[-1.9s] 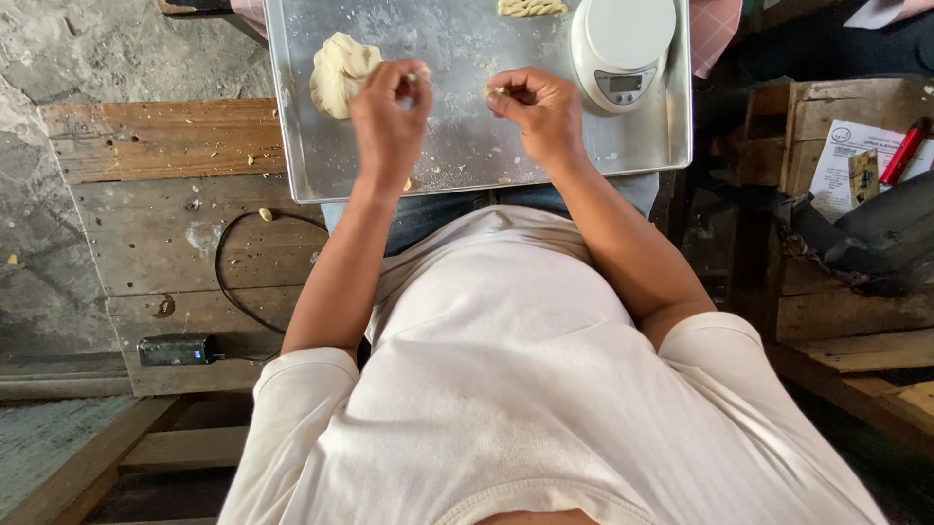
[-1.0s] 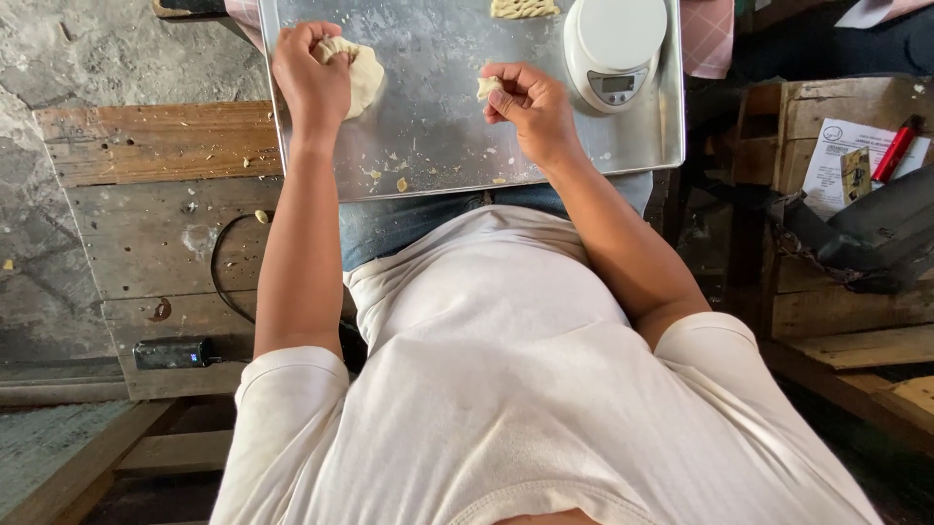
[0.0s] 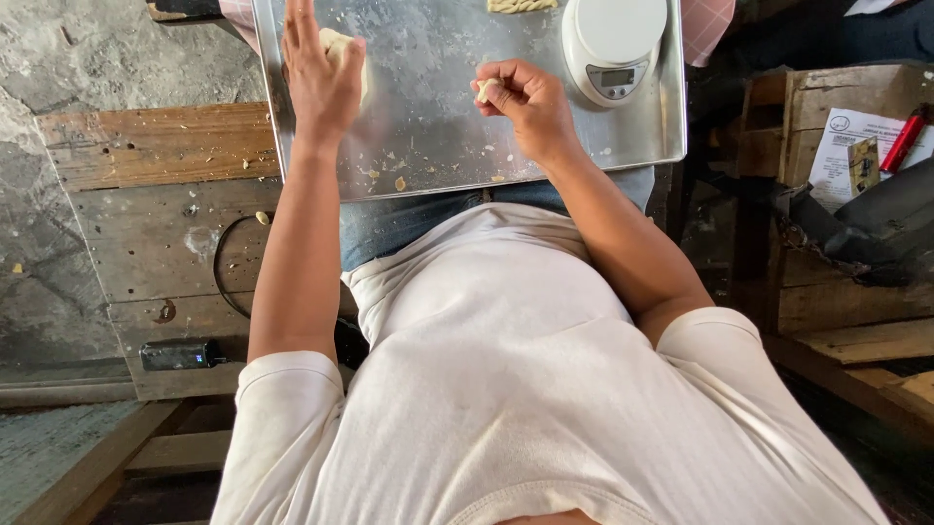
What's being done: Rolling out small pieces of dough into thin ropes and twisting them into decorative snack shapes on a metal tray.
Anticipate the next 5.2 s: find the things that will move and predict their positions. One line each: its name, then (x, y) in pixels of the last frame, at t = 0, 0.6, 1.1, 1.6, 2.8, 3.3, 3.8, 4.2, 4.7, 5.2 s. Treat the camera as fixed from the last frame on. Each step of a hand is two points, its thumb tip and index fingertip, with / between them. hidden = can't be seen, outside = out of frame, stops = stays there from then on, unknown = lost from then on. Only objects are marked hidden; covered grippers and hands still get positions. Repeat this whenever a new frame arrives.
small piece of pale dough: (486, 90) (479, 92) (492, 95) (602, 26) (630, 25) stops
left hand: (353, 35)/outside (475, 99)/(476, 85) (439, 78)/(441, 76) (338, 60)/(336, 35) (379, 67)/(341, 26) (359, 65)/(344, 37) (357, 61)/(330, 28) (368, 53)/(309, 2) (334, 42)/(328, 36) (318, 41)/(324, 46)
right hand: (486, 86)/(477, 76) (480, 92)/(480, 84) (479, 95)/(488, 95) (603, 26)/(602, 27) (681, 15)/(682, 18) (681, 14)/(678, 17) (628, 29)/(631, 22) (634, 28)/(636, 13) (657, 15)/outside (684, 8)/outside

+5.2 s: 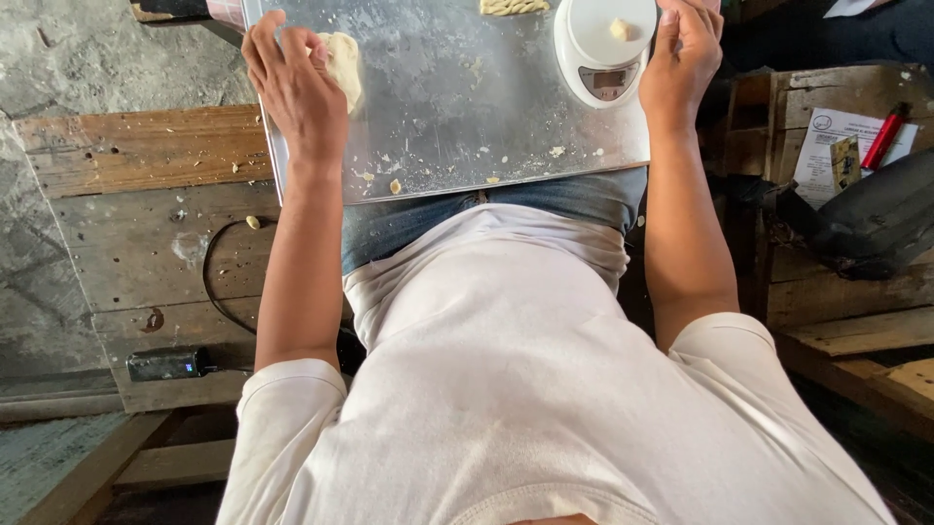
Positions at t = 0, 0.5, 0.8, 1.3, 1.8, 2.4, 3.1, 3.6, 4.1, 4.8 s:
small piece of pale dough: (620, 29) (620, 29) (620, 29) (620, 29) (622, 31) (563, 70) (489, 119) (557, 71) (619, 26) (619, 26)
left hand: (309, 44)/(315, 49) (459, 116)/(455, 104) (473, 130)/(473, 116) (490, 140)/(482, 107) (487, 140)/(487, 124) (484, 135)/(486, 119) (482, 124)/(495, 99) (498, 129)/(464, 67) (496, 130)/(479, 77) (495, 130)/(481, 80)
right hand: (674, 11)/outside (528, 98)/(522, 81) (487, 132)/(483, 127) (491, 131)/(492, 132) (635, 27)/(645, 33) (611, 35)/(603, 41) (488, 121)/(486, 122) (614, 18)/(624, 20) (680, 6)/(684, 25) (673, 32)/(700, 47)

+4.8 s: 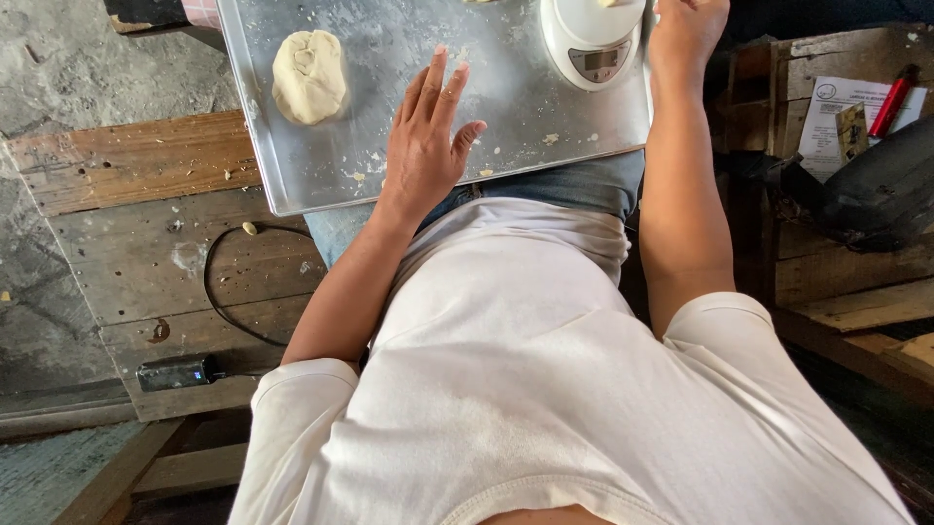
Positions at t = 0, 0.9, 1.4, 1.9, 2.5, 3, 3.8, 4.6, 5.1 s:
left hand: (483, 119)/(465, 68) (305, 57)/(305, 51) (285, 63)/(294, 57) (325, 48)/(325, 47) (459, 132)/(467, 138) (307, 35)/(313, 15) (466, 111)/(466, 112) (479, 127)/(461, 115) (475, 121)/(470, 117)
right hand: (664, 5)/(693, 19) outside/(689, 13) outside outside (459, 131)/(460, 117) (471, 122)/(473, 116) (474, 113)/(471, 109) unknown

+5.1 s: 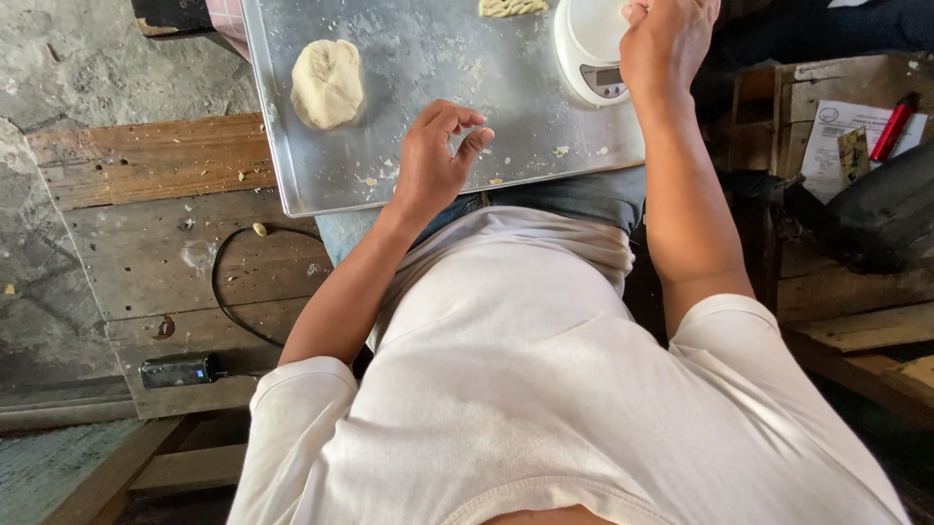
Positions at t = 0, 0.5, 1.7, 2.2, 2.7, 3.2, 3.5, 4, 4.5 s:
small piece of pale dough: (628, 10) (487, 106) hidden hidden hidden hidden hidden hidden hidden
left hand: (488, 130)/(483, 125) (490, 114)/(480, 94) (422, 86)/(410, 54) (413, 82)/(403, 54) (413, 79)/(397, 48) (399, 78)/(385, 48) (405, 77)/(388, 45) (403, 76)/(384, 45) (397, 74)/(385, 47)
right hand: (636, 7)/(644, 16) (490, 101)/(481, 100) (476, 91)/(466, 62) (374, 20)/outside (416, 95)/(425, 36) (414, 115)/(423, 45) (405, 80)/(412, 18) (420, 134)/(423, 62) unknown

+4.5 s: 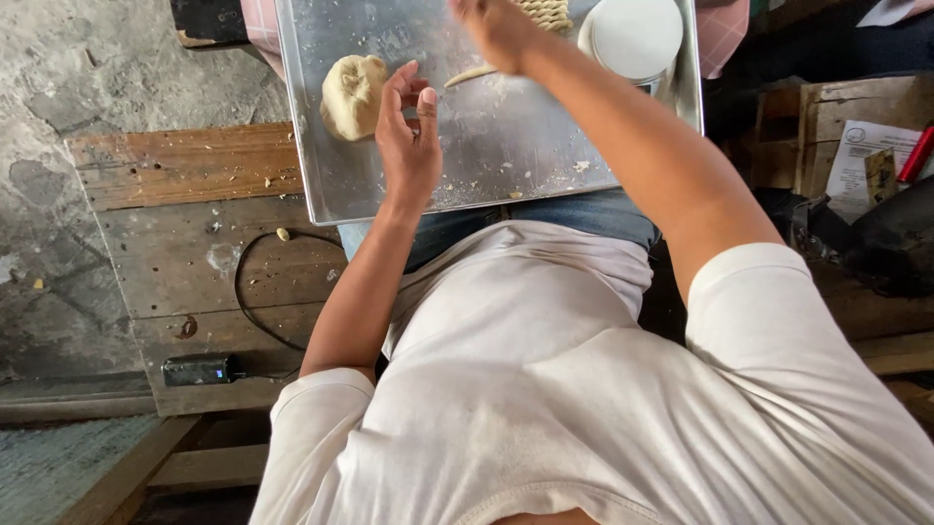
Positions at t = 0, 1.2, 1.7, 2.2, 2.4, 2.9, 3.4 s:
left hand: (426, 92)/(415, 66) (423, 91)/(411, 65) (486, 128)/(469, 74) (472, 127)/(464, 81) (476, 100)/(464, 56) (477, 106)/(465, 62) (485, 124)/(478, 79)

